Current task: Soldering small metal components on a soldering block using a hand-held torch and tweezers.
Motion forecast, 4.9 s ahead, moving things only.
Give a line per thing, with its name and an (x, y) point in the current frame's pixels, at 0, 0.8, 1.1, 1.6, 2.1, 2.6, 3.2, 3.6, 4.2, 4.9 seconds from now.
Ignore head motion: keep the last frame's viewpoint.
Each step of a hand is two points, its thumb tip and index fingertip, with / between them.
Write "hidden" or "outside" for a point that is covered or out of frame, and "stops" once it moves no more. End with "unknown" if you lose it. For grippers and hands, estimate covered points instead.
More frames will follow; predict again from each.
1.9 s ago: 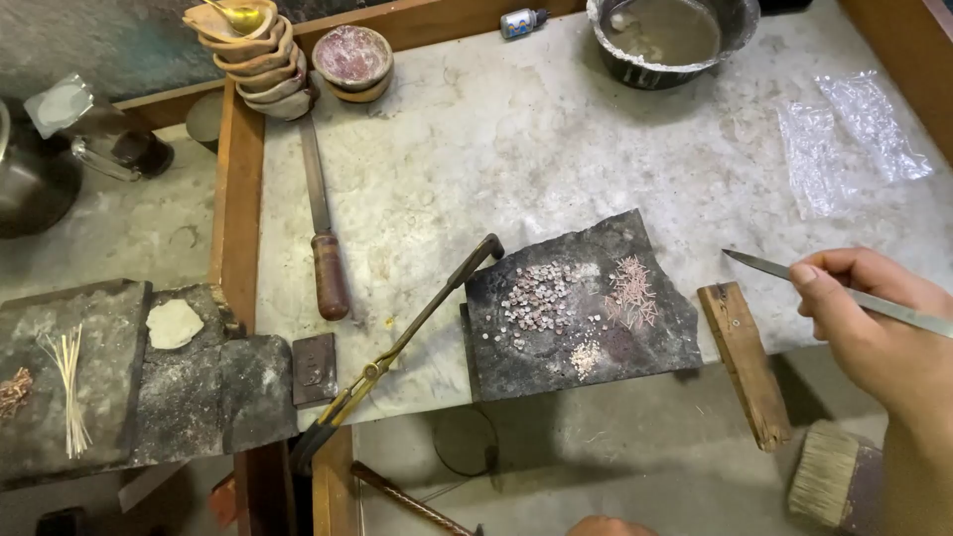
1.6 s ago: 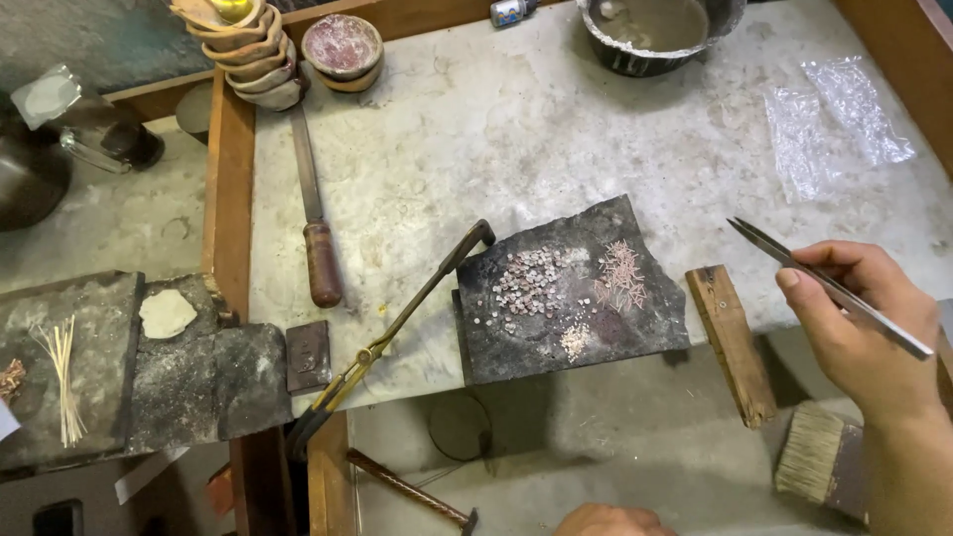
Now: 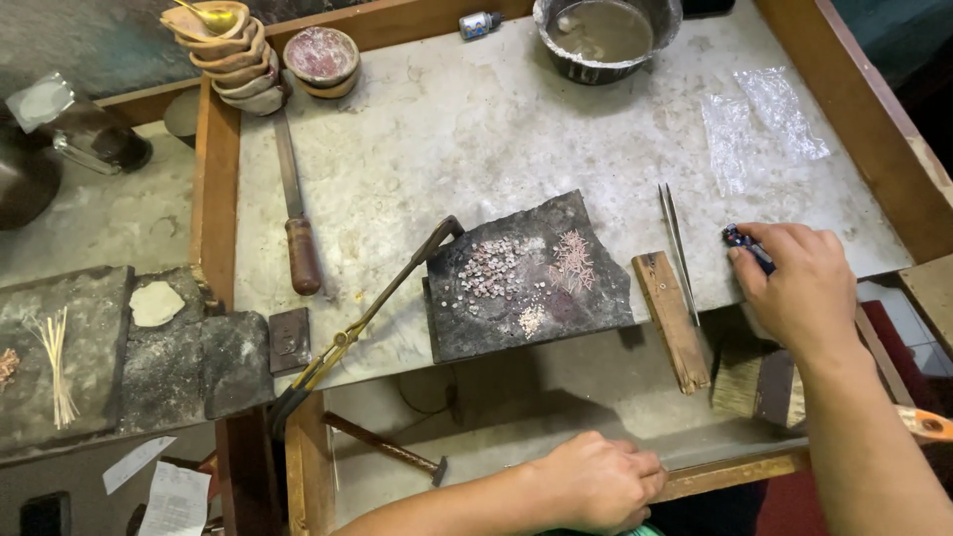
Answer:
left hand: (647, 511)/(658, 480) (364, 348)/(337, 319) (370, 340)/(344, 317) (359, 339)/(337, 325) (361, 337)/(339, 327) (361, 335)/(339, 333) (364, 337)/(339, 333) (363, 335)/(340, 334) stops

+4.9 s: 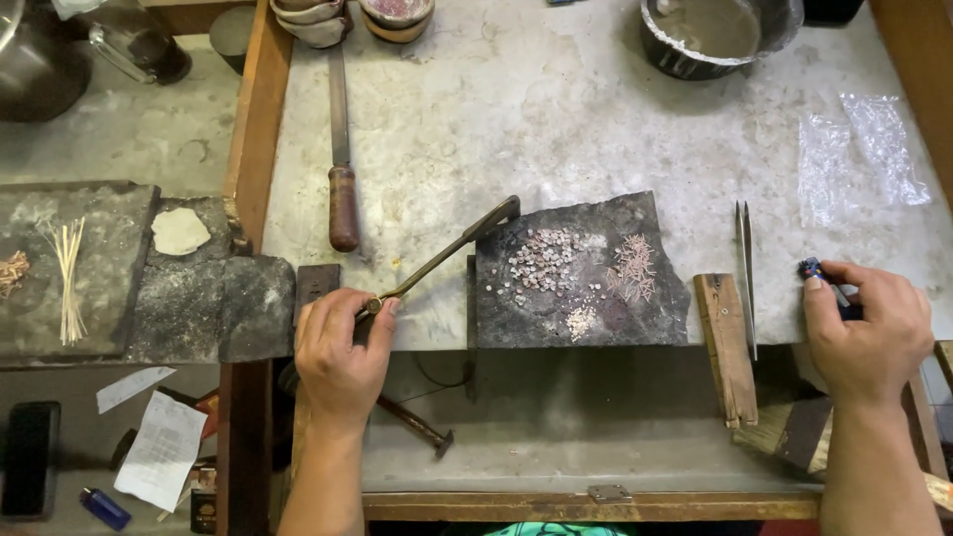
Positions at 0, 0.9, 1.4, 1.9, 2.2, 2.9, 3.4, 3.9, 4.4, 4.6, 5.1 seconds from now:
brass gas torch: (402, 289) (398, 293) (401, 293) (402, 292) (400, 292) (364, 301) (368, 300) (374, 304) (396, 311) (418, 325) (442, 359)
dark lighter with colorful dots: (831, 287) (830, 289) (828, 289) (829, 289) (827, 290) (832, 294) (832, 292) (834, 292) (857, 282) (841, 322) (629, 366)
left hand: (393, 302)/(370, 301) (393, 305)/(369, 299) (392, 307)/(368, 303) (387, 312)/(371, 291) (389, 309)/(371, 301) (350, 326)/(336, 312) (356, 323)/(339, 312) (363, 323)/(348, 312) (380, 332)/(364, 317) (400, 352)/(377, 335) (417, 382)/(388, 368)
right hand: (818, 280)/(825, 270) (819, 279)/(827, 267) (809, 279)/(829, 265) (811, 279)/(833, 267) (808, 280)/(832, 264) (816, 283)/(832, 277) (808, 278)/(829, 270) (812, 279)/(831, 271) (861, 276)/(860, 271) (866, 287)/(841, 294) (657, 311)/(606, 357)

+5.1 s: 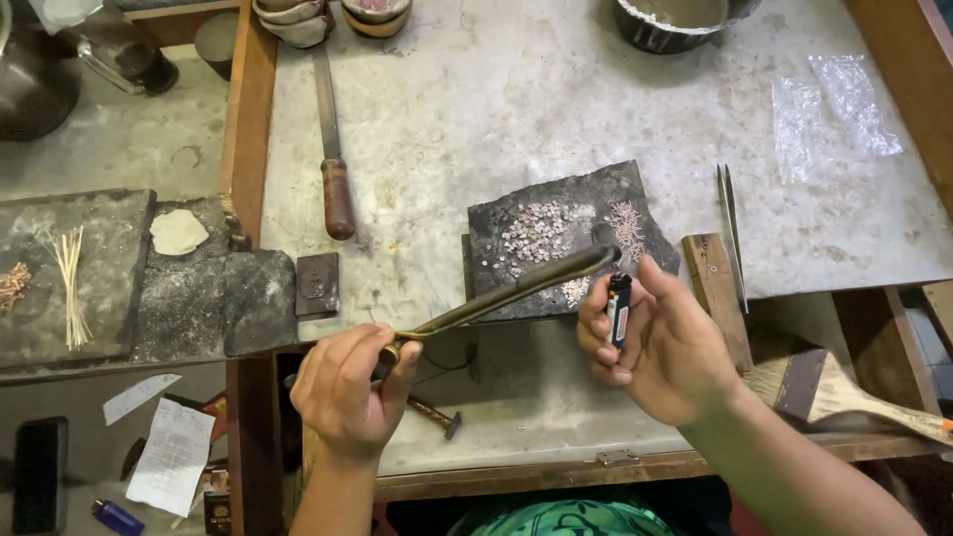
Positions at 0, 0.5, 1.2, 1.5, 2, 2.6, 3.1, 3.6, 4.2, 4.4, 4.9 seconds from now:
brass gas torch: (439, 325) (437, 329) (404, 316) (390, 303) (392, 306) (418, 313) (430, 307) (419, 301) (422, 300) (415, 297) (424, 300)
long steel tweezers: (733, 238) (733, 238) (733, 238) (733, 238) (754, 241) (788, 328) (759, 315) (726, 305) (720, 299) (715, 300) (730, 307)
dark lighter with colorful dots: (618, 310) (604, 297) (785, 272) (799, 256) stops
left hand: (416, 348)/(387, 337) (415, 355)/(386, 341) (385, 348)/(350, 335) (366, 325)/(342, 316) (368, 327)/(350, 315) (397, 328)/(379, 317) (410, 317)/(390, 309) (397, 315)/(381, 303) (398, 315)/(385, 303) (391, 311)/(377, 302) (403, 313)/(389, 304)
right hand: (643, 262)/(597, 310) (627, 239)/(607, 308) (789, 284)/(773, 266) (785, 245)/(798, 238) (754, 236)/(760, 256) (795, 361)/(760, 319) (706, 325)/(701, 307) (689, 306)/(698, 291) (687, 298)/(694, 285) (682, 302)/(689, 287) (691, 306)/(698, 298)

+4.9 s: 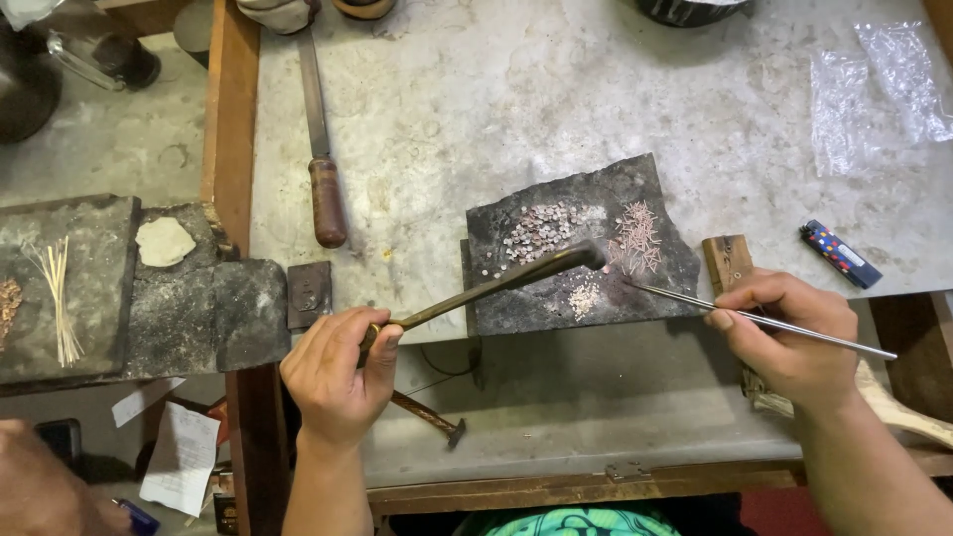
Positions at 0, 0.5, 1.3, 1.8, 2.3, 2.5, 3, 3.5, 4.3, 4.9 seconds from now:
brass gas torch: (423, 316) (409, 312) (408, 314) (411, 321) (419, 318) (403, 315) (424, 320) (425, 321) stops
long steel tweezers: (761, 319) (757, 320) (740, 318) (733, 316) (753, 313) (741, 310) (742, 312) (752, 313) (753, 315) (766, 313)
left hand: (399, 332)/(385, 319) (379, 331)/(368, 318) (372, 333)/(362, 318) (374, 336)/(365, 321) (383, 334)/(374, 319) (364, 332)/(357, 320) (389, 335)/(379, 322) (391, 334)/(381, 321) (395, 335)/(385, 322) (400, 335)/(390, 320)
right hand: (716, 314)/(724, 306) (716, 319)/(724, 309) (700, 317)/(708, 301) (694, 317)/(702, 303) (715, 313)/(722, 299) (704, 312)/(711, 297) (704, 313)/(709, 297) (715, 312)/(721, 304) (715, 315)/(721, 304) (729, 312)/(736, 301)

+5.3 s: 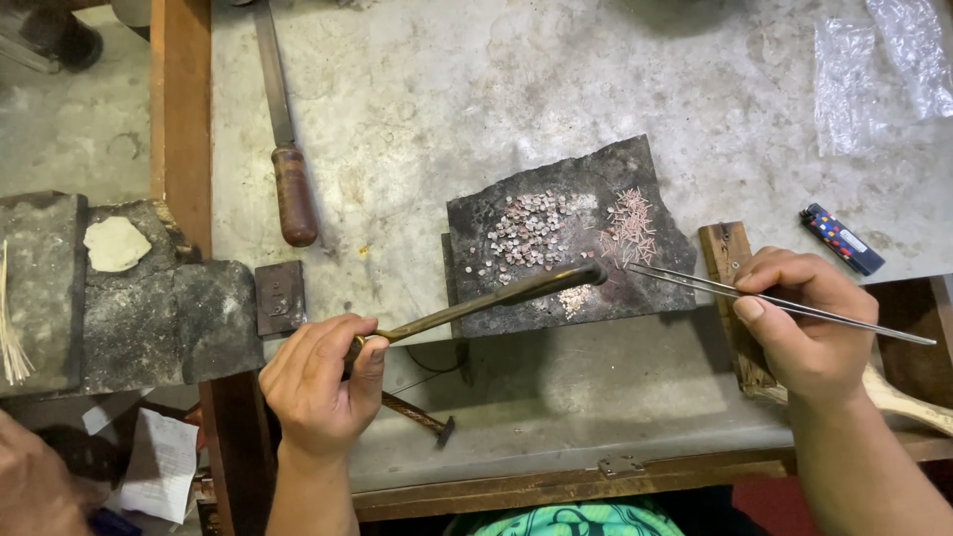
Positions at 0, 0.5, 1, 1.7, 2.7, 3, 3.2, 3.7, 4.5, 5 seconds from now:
brass gas torch: (417, 326) (424, 324) (427, 322) (427, 323) (365, 305) (373, 308) (398, 313) (398, 312) (400, 317) (385, 313)
long steel tweezers: (780, 304) (785, 299) (788, 300) (781, 300) (740, 296) (747, 301) (735, 317) (751, 319) (756, 314) (755, 306)
left hand: (382, 345)/(372, 326) (392, 342)/(378, 324) (396, 341)/(380, 323) (396, 342)/(384, 325) (327, 330)/(322, 316) (338, 331)/(330, 317) (367, 333)/(356, 316) (366, 332)/(356, 318) (366, 336)/(358, 321) (347, 332)/(341, 320)
right hand: (746, 298)/(750, 287) (749, 291)/(755, 283) (751, 293)/(756, 285) (749, 295)/(750, 283) (708, 300)/(710, 282) (708, 300)/(710, 288) (692, 314)/(697, 304) (709, 316)/(718, 300) (718, 314)/(723, 300) (721, 308)/(722, 294)

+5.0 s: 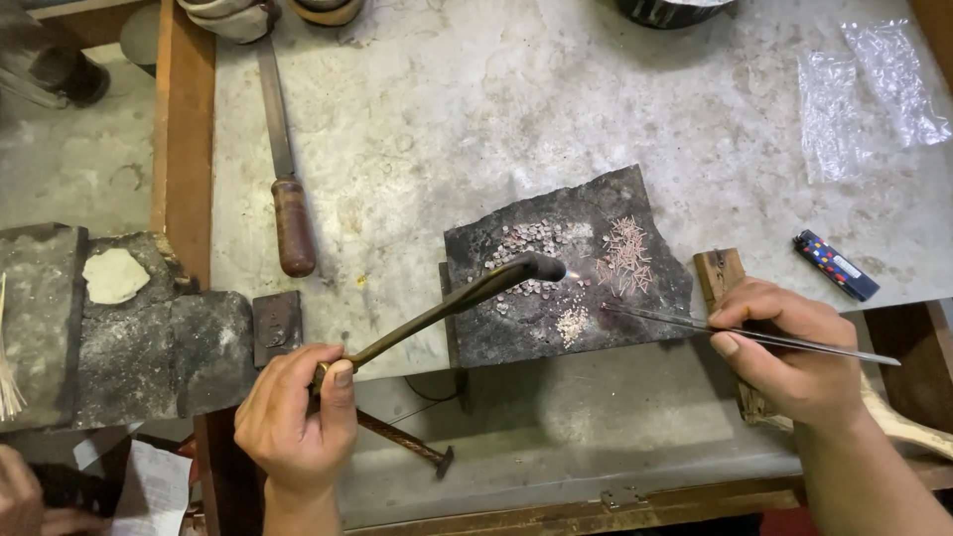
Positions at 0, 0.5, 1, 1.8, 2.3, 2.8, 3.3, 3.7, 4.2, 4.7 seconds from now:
brass gas torch: (381, 345) (388, 346) (417, 354) (420, 353) (421, 352) (422, 352) (395, 346) (402, 349) stops
long steel tweezers: (752, 335) (769, 323) (772, 320) (773, 321) (773, 322) (773, 322) (755, 336) stops
left hand: (343, 366)/(338, 353) (349, 367)/(343, 352) (385, 374)/(376, 356) (388, 371)/(379, 353) (391, 370)/(380, 352) (393, 370)/(381, 352) (356, 367)/(350, 352) (364, 366)/(358, 352) stops
right hand: (718, 336)/(718, 323) (733, 321)/(733, 311) (741, 314)/(741, 302) (740, 317)/(742, 305) (739, 318)/(742, 306) (739, 318)/(741, 306) (718, 338)/(719, 322) stops

